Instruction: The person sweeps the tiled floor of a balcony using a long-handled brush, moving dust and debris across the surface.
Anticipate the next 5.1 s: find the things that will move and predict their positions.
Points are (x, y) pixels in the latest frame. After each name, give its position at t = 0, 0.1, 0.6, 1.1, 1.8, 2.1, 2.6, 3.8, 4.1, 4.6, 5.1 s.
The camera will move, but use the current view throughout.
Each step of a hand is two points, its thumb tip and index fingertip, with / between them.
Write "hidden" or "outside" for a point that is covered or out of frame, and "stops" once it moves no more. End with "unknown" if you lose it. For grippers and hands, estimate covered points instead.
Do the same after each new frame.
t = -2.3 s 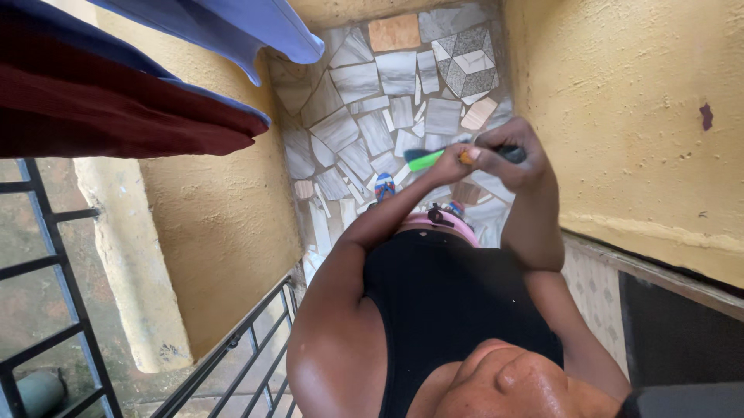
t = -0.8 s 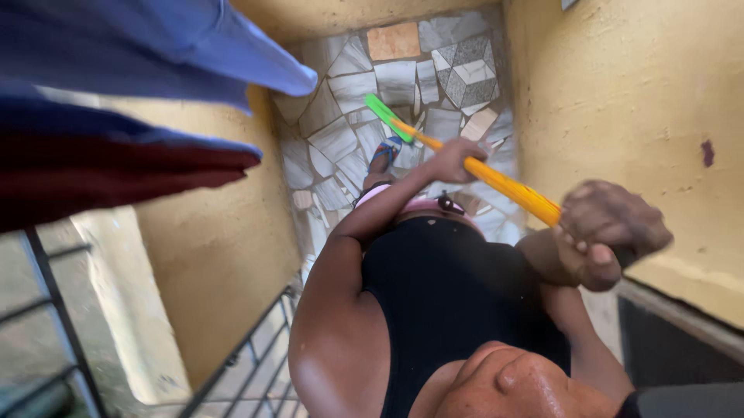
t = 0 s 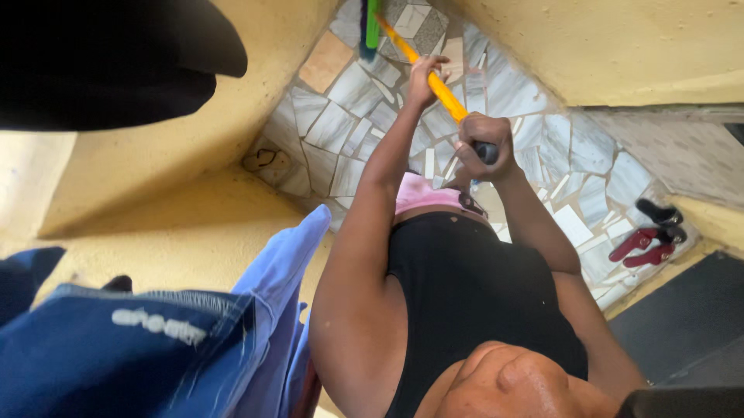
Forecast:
broom with orange handle and green head: (432, 79) (448, 71) (456, 66) (435, 70) (442, 96) (477, 109) (480, 114) (587, 114) (681, 160) (592, 115) (486, 99)
left hand: (447, 75)/(444, 65) (469, 73)/(459, 68) (469, 78)/(470, 64) (450, 93)/(453, 71) (455, 96)/(448, 88) (486, 110)/(477, 103) (483, 119)/(466, 114) (540, 133)/(525, 121) (601, 174)/(611, 161) (528, 121)/(526, 109) (470, 104)/(476, 102)
right hand: (459, 150)/(471, 153) (479, 142)/(490, 147) (503, 140)/(498, 151) (456, 162)/(470, 163) (483, 178)/(497, 182) (487, 178)/(504, 185) (551, 219)/(558, 217) (666, 186)/(666, 185) outside (690, 209)/(678, 209) (497, 165)/(511, 161)

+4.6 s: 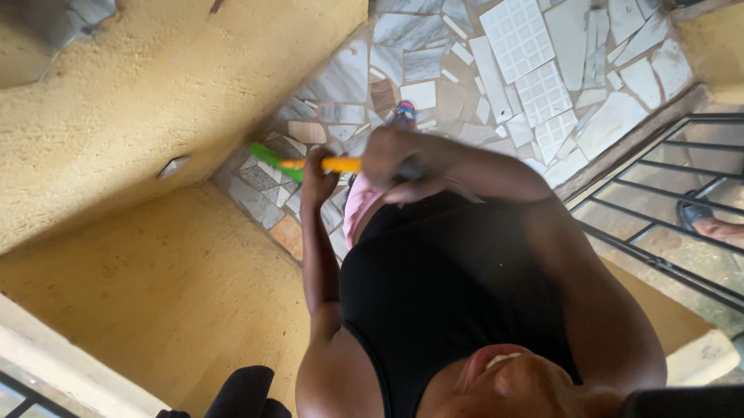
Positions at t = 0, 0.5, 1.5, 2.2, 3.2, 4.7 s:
broom with orange handle and green head: (329, 164) (315, 209) (425, 77) (562, 1) outside (635, 28)
left hand: (344, 160)/(334, 159) (328, 187)/(327, 182) (422, 98)/(421, 94) (519, 55)/(524, 50) (573, 30)/(575, 26) (569, 75)/(568, 72)
right hand: (391, 206)/(397, 194) (355, 257)/(353, 246) (529, 56)/(534, 42) outside outside/(729, 39) outside

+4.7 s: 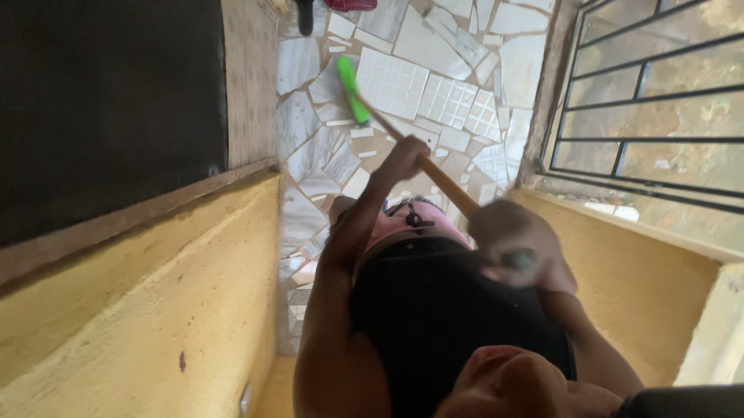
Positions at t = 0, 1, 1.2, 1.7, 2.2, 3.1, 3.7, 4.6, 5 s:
broom with orange handle and green head: (423, 163) (439, 109) (396, 83) outside outside (520, 46) (601, 3) outside outside
left hand: (426, 162)/(423, 163) (440, 119)/(437, 119) (405, 111)/(411, 111) (463, 30)/(461, 29) (499, 25)/(498, 17) (501, 114)/(494, 109) (562, 77)/(570, 59) outside (648, 31)/(652, 28)
right hand: (482, 263)/(502, 261) (484, 210)/(501, 215) (522, 92)/(520, 115) outside outside outside/(644, 15) (650, 6)/(640, 33) outside outside

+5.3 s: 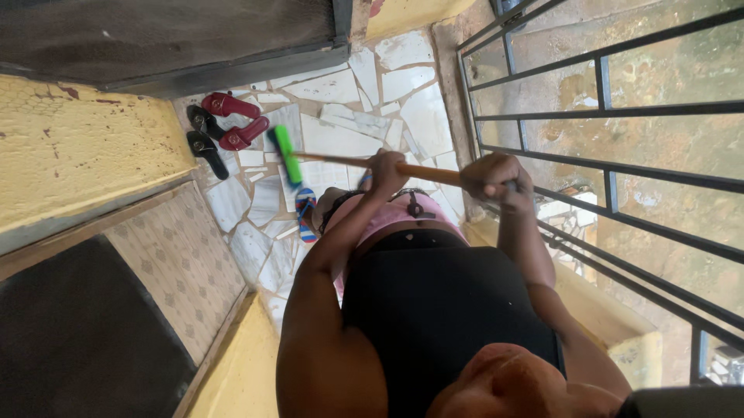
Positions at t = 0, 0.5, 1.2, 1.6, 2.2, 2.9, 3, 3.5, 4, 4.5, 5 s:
broom with orange handle and green head: (400, 168) (473, 157) (423, 159) (428, 198) (378, 195) (320, 159) (315, 156) (365, 156) (344, 176) (395, 167) (434, 205)
left hand: (412, 167)/(406, 172) (479, 165)/(474, 162) (431, 150)/(423, 151) (438, 192)/(438, 184) (398, 181)/(394, 175) (334, 158)/(335, 149) (330, 160)/(331, 154) (378, 163)/(383, 154) (359, 186)/(362, 175) (402, 161)/(404, 159) (417, 190)/(423, 186)
right hand: (496, 191)/(498, 196) (548, 251)/(552, 253) (483, 210)/(507, 217) (559, 304)/(541, 285) (429, 241)/(454, 248) (433, 179)/(420, 189) (421, 176)/(413, 189) (478, 193)/(456, 214) (427, 269)/(407, 256) (434, 214)/(448, 232) (513, 334)/(514, 308)

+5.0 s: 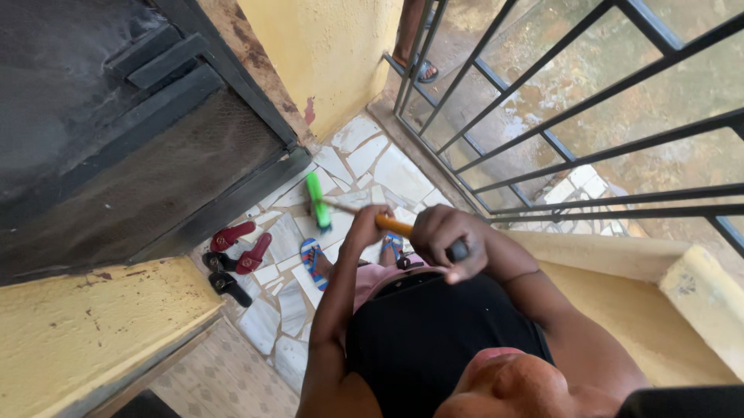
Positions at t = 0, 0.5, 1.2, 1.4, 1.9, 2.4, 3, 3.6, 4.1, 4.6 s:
broom with orange handle and green head: (381, 221) (343, 293) (362, 257) (379, 237) (401, 247) (360, 262) (359, 195) (336, 212) (336, 185) (367, 236)
left hand: (386, 224)/(389, 218) (350, 281)/(344, 280) (363, 251)/(361, 250) (392, 224)/(386, 225) (415, 254)/(411, 252) (378, 250)/(374, 251) (386, 189)/(379, 195) (383, 202)/(378, 210) (376, 187)/(365, 189) (399, 245)/(392, 246)
right hand: (445, 274)/(451, 259) (368, 291)/(383, 282) (386, 264)/(389, 264) (412, 276)/(417, 275) (539, 285)/(522, 272) (400, 257)/(412, 257) (360, 229)/(374, 226) (362, 197)/(363, 210) (335, 252)/(349, 242) (363, 251)/(366, 257)

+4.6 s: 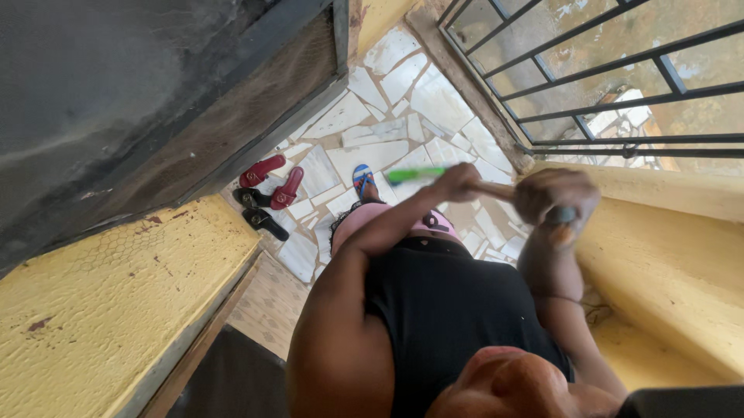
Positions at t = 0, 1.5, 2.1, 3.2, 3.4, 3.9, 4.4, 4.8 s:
broom with orange handle and green head: (477, 186) (530, 138) (552, 111) (544, 106) (537, 139) (475, 110) (508, 42) (528, 28)
left hand: (480, 188)/(472, 189) (528, 147)/(523, 142) (541, 127)/(538, 122) (534, 102)/(521, 108) (527, 131)/(513, 144) (475, 108)/(465, 113) (524, 45)/(513, 58) (544, 42)/(533, 45)
right hand: (570, 223)/(538, 222) (700, 199)/(685, 195) (672, 111)/(661, 122) (673, 162)/(673, 166) (731, 165)/(712, 168) (610, 83)/(627, 79) outside (738, 11)/(734, 15)

